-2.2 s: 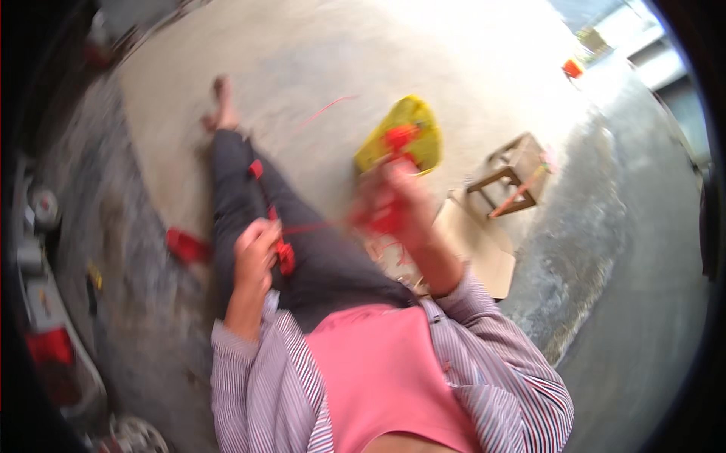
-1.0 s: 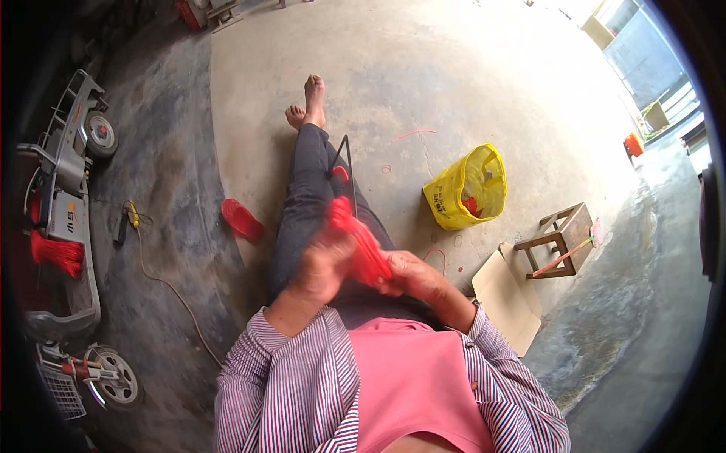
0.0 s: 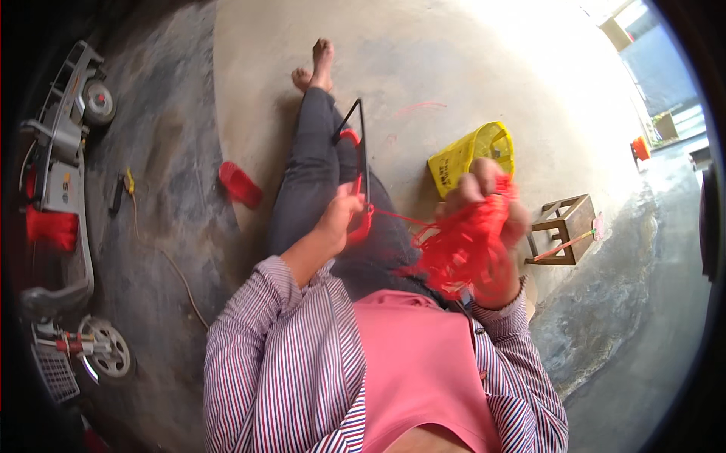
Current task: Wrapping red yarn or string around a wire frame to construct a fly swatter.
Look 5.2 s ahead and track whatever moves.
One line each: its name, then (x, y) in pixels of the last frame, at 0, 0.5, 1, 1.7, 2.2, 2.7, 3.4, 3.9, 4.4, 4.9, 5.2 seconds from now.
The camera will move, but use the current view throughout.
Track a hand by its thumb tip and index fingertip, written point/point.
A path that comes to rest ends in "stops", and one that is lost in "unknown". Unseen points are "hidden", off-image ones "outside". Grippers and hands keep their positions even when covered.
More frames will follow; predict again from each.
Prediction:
bundle of red string: (472, 236) (533, 270) (376, 219) (359, 213) (489, 239) (420, 240) (356, 233) (391, 203) (450, 208) (413, 224) (409, 212)
left hand: (358, 205)/(363, 188) (368, 212)/(364, 173) (363, 208)/(367, 215) (354, 191)/(354, 200) (364, 205)/(366, 207) (412, 229)/(410, 200) (343, 223)/(354, 215) (353, 205)/(350, 185) (366, 215)/(369, 195) (366, 214)/(362, 186) (360, 191)/(356, 188)
right hand: (514, 198)/(491, 190) (596, 254)/(554, 189) (379, 227)/(379, 217) (370, 218)/(367, 194) (500, 218)/(483, 232) (443, 227)/(411, 239) (379, 216)/(374, 211) (413, 209)/(412, 201) (441, 201)/(437, 184) (407, 227)/(395, 203) (411, 220)/(405, 209)

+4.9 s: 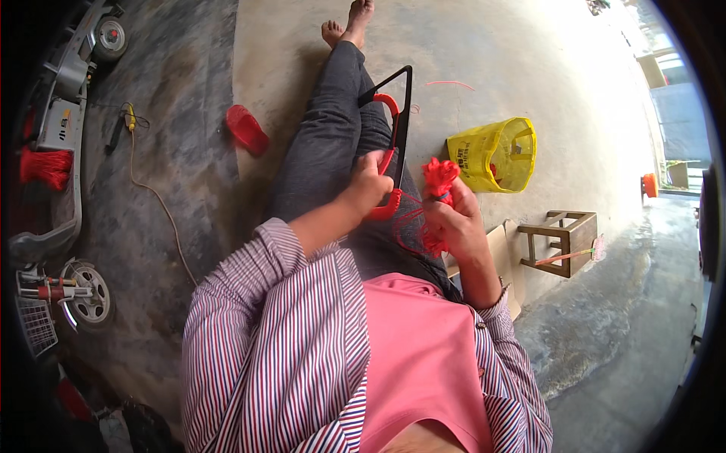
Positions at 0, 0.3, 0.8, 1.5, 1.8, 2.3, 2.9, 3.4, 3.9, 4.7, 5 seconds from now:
bundle of red string: (438, 204) (437, 190) (394, 185) (573, 242) (427, 216) (386, 183) (575, 264) (427, 199) (386, 202) (381, 172) (541, 199)
black wire frame with red wrapping: (397, 145) (387, 140) (390, 136) (390, 141) (393, 135) (383, 139) (389, 143) (391, 145) (389, 133) (400, 137) (381, 149)
left hand: (384, 182)/(384, 152) (386, 157)/(382, 153) (383, 156)/(387, 166) (382, 165)/(379, 163) (434, 217)/(440, 203) (373, 180)/(375, 172) (385, 177)/(382, 151) (386, 179)/(385, 152) (381, 165)/(379, 150) (372, 146)/(363, 162) (377, 162)/(373, 171)
right hand: (432, 205)/(423, 177) (439, 199)/(434, 186) (398, 196)/(409, 161) (584, 236)/(576, 227) (436, 215)/(397, 219) (385, 189)/(384, 174) (609, 260)/(598, 251) (414, 195)/(413, 179) (416, 233)/(398, 216) (389, 187)/(400, 167) (554, 191)/(536, 198)

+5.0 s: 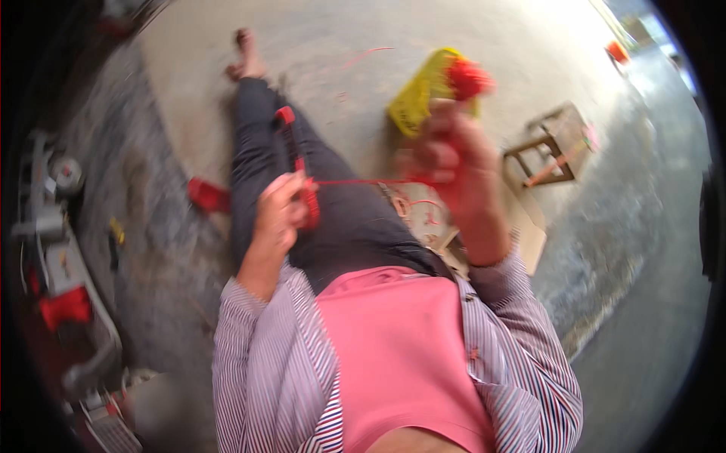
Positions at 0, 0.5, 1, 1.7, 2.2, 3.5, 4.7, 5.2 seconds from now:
bundle of red string: (454, 125) (520, 154) (319, 193) (298, 196) (332, 164) (387, 176) (459, 183) (354, 198)
black wire frame with red wrapping: (297, 161) (292, 167) (299, 128) (294, 154) (294, 152) (291, 144) (302, 152) (284, 146)
left hand: (298, 176)/(300, 184) (292, 182)/(298, 185) (322, 197)/(323, 170) (296, 202)/(295, 189) (295, 186)/(292, 162) (318, 193)/(303, 150) (314, 173)/(319, 178) (344, 197)/(341, 170)
right hand: (464, 106)/(445, 127) (533, 140)/(522, 143) (322, 192)/(326, 228) (311, 206)/(307, 179) (339, 162)/(347, 163) (387, 189)/(375, 168) (489, 146)/(460, 151) (363, 179)/(337, 191)

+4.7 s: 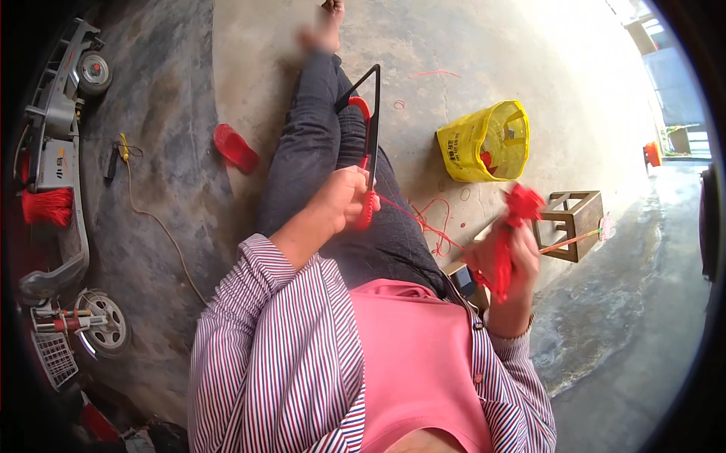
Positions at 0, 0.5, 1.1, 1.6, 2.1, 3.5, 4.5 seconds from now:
bundle of red string: (507, 240) (408, 217) (390, 175) (534, 349) (642, 417) (614, 293) (362, 186)
left hand: (366, 173)/(369, 179) (403, 215)/(408, 186) (357, 173)/(355, 157) (368, 172)/(375, 166) (375, 180)/(378, 160) (367, 167)/(373, 176) (347, 186)/(348, 179)
right hand: (543, 219)/(519, 214) (424, 204)/(389, 202) (391, 182)/(398, 173) (585, 359)/(551, 324) unknown

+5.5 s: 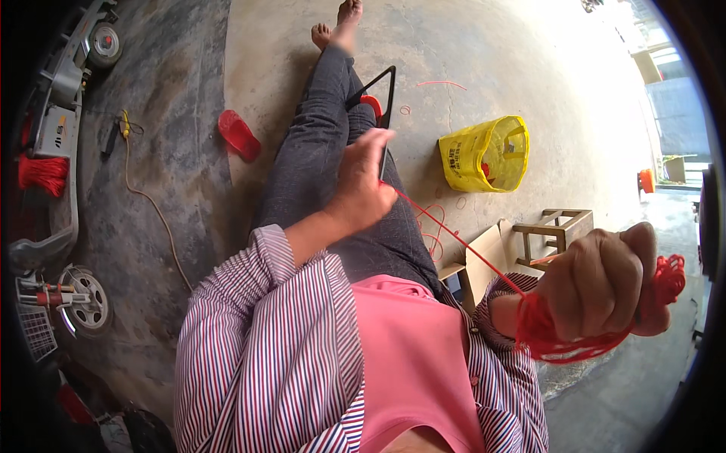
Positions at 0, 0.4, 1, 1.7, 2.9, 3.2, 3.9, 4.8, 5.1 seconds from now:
bundle of red string: (596, 317) (382, 191) (519, 185) (429, 218) (533, 323) (579, 270) (376, 170) (463, 210) (366, 166)
black wire frame with red wrapping: (381, 130) (376, 146) (376, 145) (377, 143) (382, 147) (376, 135) (378, 136) stops
left hand: (381, 174)/(386, 143) (360, 171)/(353, 181) (369, 156)/(368, 169) (426, 215)/(432, 194) (374, 173)/(380, 156) (388, 180)/(404, 151) (380, 145)/(373, 159) (400, 188)/(405, 171) (369, 142)/(377, 129)
right hand: (663, 320)/(643, 279) (389, 198)/(389, 186) (543, 173)/(528, 152) (447, 206)/(420, 199) (581, 330)/(551, 291) (604, 302)/(600, 238) (387, 183)/(392, 160) (487, 199)/(463, 194) (420, 170)/(390, 175)

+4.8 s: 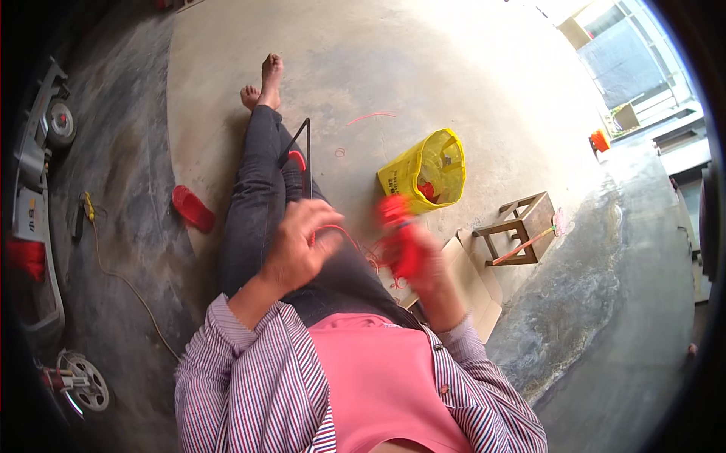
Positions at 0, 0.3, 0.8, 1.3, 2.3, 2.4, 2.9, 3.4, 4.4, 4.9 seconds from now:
bundle of red string: (399, 236) (295, 220) (301, 227) (365, 229) (355, 234) (358, 228) (366, 221) (389, 232) (544, 230) (511, 241)
black wire frame with red wrapping: (304, 187) (304, 187) (298, 196) (302, 198) (315, 198) (316, 199) (316, 198) (304, 190) (313, 195) (309, 199)
left hand: (332, 232)/(333, 215) (289, 199)/(296, 184) (298, 232)/(296, 219) (300, 223)/(310, 208) (317, 228)/(320, 206) (316, 228)/(321, 206) (315, 227)/(321, 209) (331, 222)/(328, 206) (309, 203)/(304, 192) (311, 221)/(309, 204)
right hand: (418, 219)/(396, 220) (346, 211)/(323, 222) (303, 240)/(309, 229) (382, 232)/(385, 232) (345, 230)/(342, 211) (346, 226)/(345, 205) (352, 222)/(350, 203) (386, 247)/(376, 228) (567, 207)/(557, 213) (517, 235)/(509, 232)

